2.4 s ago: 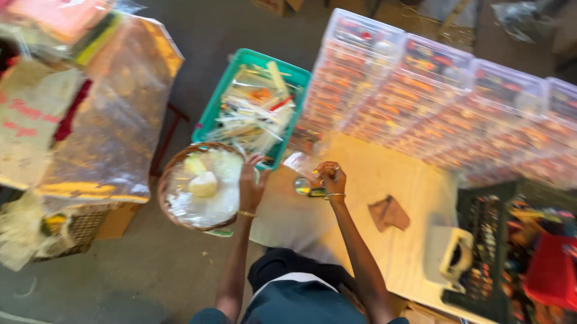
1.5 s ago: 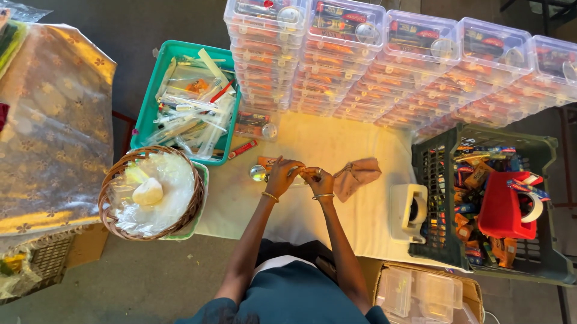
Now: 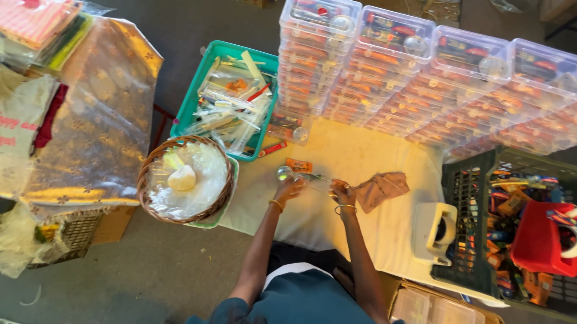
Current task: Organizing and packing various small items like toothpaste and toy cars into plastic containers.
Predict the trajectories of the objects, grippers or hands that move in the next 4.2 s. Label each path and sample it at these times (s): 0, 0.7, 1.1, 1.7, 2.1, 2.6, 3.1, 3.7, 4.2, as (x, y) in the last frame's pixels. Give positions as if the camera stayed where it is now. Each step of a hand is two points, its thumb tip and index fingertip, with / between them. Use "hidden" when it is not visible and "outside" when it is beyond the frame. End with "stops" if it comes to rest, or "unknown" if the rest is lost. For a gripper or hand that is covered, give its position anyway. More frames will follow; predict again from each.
clear plastic bag: (316, 184) (319, 192) (320, 195) (319, 197) (321, 196) (326, 194) (327, 190) (315, 190) (313, 188)
left hand: (299, 177)/(300, 175) (301, 179)/(304, 181) (304, 183)/(303, 183) (307, 186)/(307, 185) (307, 186)/(307, 185) (310, 191)/(312, 190) (304, 180)/(307, 184) (301, 176)/(308, 177) (301, 174)/(306, 173)
right hand: (333, 183)/(333, 180) (332, 195)/(337, 188) (335, 191)/(343, 186) (342, 190)/(351, 190) (343, 193)/(347, 193) (347, 194)/(352, 190) (337, 191)/(348, 190) (329, 197)/(326, 189) (326, 190)/(318, 188)

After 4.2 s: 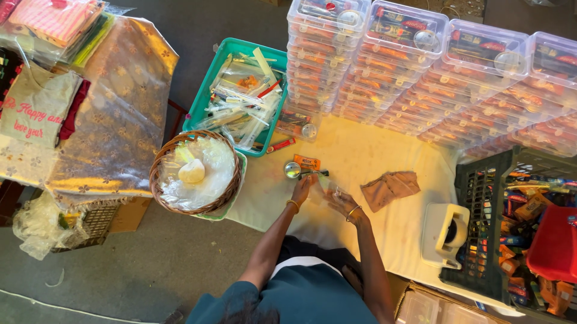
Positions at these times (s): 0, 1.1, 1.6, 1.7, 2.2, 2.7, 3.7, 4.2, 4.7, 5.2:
clear plastic bag: (323, 189) (313, 183) (267, 193) (265, 196) (280, 177) (299, 170) (305, 168) (312, 161) (317, 169) (330, 177)
red and blue toothpaste: (280, 145) (280, 145) (280, 145) (273, 148) (311, 153) (337, 184) (326, 171) (326, 166) (332, 165) (335, 170)
left hand: (311, 175)/(316, 173) (306, 167)/(316, 168) (251, 186)/(255, 176) (249, 189)/(254, 180) (269, 170)/(274, 161) (279, 162)/(289, 158) (309, 168)/(306, 156) (312, 170)/(310, 157) (317, 182)/(318, 162) (303, 171)/(315, 169)
right hand: (336, 191)/(328, 189) (318, 200)/(315, 190) (283, 160)/(281, 141) (283, 160)/(278, 142) (314, 165)/(318, 157) (352, 182)/(346, 186) (334, 182)/(339, 174) (335, 179)/(345, 168) (336, 179)/(344, 172) (339, 179)/(349, 169)

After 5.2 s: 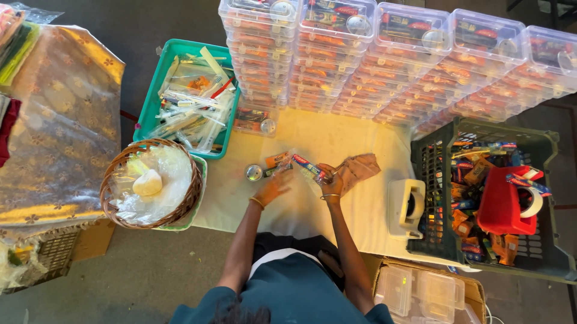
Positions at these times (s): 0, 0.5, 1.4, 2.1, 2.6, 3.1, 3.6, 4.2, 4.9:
clear plastic bag: (305, 174) (296, 180) (295, 181) (251, 168) (279, 166) (294, 164) (294, 165) (302, 170) (303, 172)
red and blue toothpaste: (307, 167) (301, 168) (302, 170) (245, 161) (272, 158) (291, 156) (292, 156) (300, 161) (301, 158)
small black and green bottle: (278, 169) hidden hidden (278, 170) (319, 166) (339, 158) (329, 165) (310, 169) (302, 167)
left hand: (277, 172)/(289, 168) (289, 173)/(289, 161) (292, 173)/(293, 166) (233, 168)/(238, 166) (258, 163)/(262, 165) (277, 159)/(282, 158) (277, 157)/(282, 159) (288, 162)/(292, 160) (296, 171)/(291, 160)
right hand: (314, 175)/(322, 164) (310, 176)/(318, 166) (306, 180)/(324, 168) (291, 171)/(289, 165) (326, 169)/(327, 168) (351, 165)/(350, 164) (344, 164)/(339, 166) (329, 164)/(331, 166) (325, 165)/(321, 167)

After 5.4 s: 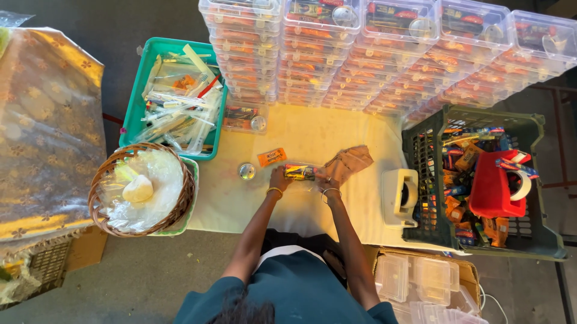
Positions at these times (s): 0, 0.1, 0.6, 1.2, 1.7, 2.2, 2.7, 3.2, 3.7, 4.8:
small orange packet: (271, 157) (273, 156) (265, 157) (344, 174) (338, 179) (312, 187) (290, 185) (285, 182) (288, 184) (282, 172)
left hand: (294, 178)/(285, 165) (288, 174)/(278, 159) (262, 165)/(262, 159) (286, 183)/(285, 167) (276, 186)/(275, 175) (276, 187)/(274, 175) (275, 186)/(274, 175) (297, 198)/(302, 190) (303, 201)/(305, 198) (280, 163)/(279, 161)
right hand: (317, 182)/(316, 174) (317, 184)/(315, 176) (326, 175)/(334, 172) (343, 179)/(351, 175) (343, 182)/(346, 180) (318, 186)/(318, 183) (316, 178)/(311, 183) (331, 171)/(333, 170) (320, 172)/(321, 166) (306, 173)/(311, 164)

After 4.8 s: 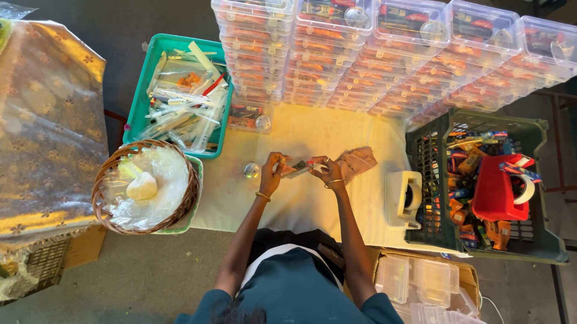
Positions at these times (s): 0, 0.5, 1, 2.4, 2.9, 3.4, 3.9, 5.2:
left hand: (284, 159)/(284, 157) (283, 162)/(282, 160) (284, 163)/(285, 160) (275, 162)/(278, 159) (279, 157)/(270, 151) (282, 157)/(280, 153) (281, 161)/(281, 153) (276, 179)/(277, 180)
right hand: (310, 170)/(314, 161) (316, 170)/(321, 162) (316, 171)/(318, 160) (320, 169)/(317, 167) (319, 169)/(317, 167) (317, 168)/(319, 165) (314, 172)/(318, 164) (305, 182)/(304, 180)

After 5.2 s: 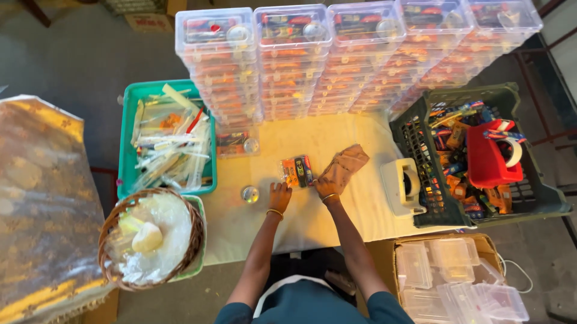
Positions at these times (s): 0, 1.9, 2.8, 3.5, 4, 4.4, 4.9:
clear plastic bag: (298, 172) (304, 156) stops
red and blue toothpaste: (308, 170) (313, 154) stops
small black and green bottle: (300, 172) (306, 155) stops
small orange packet: (289, 173) (296, 156) stops
clear plastic hinged box: hidden (503, 305) hidden (296, 175) (305, 166) (309, 158) (289, 166)
right hand: (316, 186)/(315, 184) (512, 292)/(532, 305) (367, 170)/(367, 167) (309, 178)/(309, 169) (332, 160)/(332, 160) (344, 149)/(337, 151) (329, 165)/(324, 171)

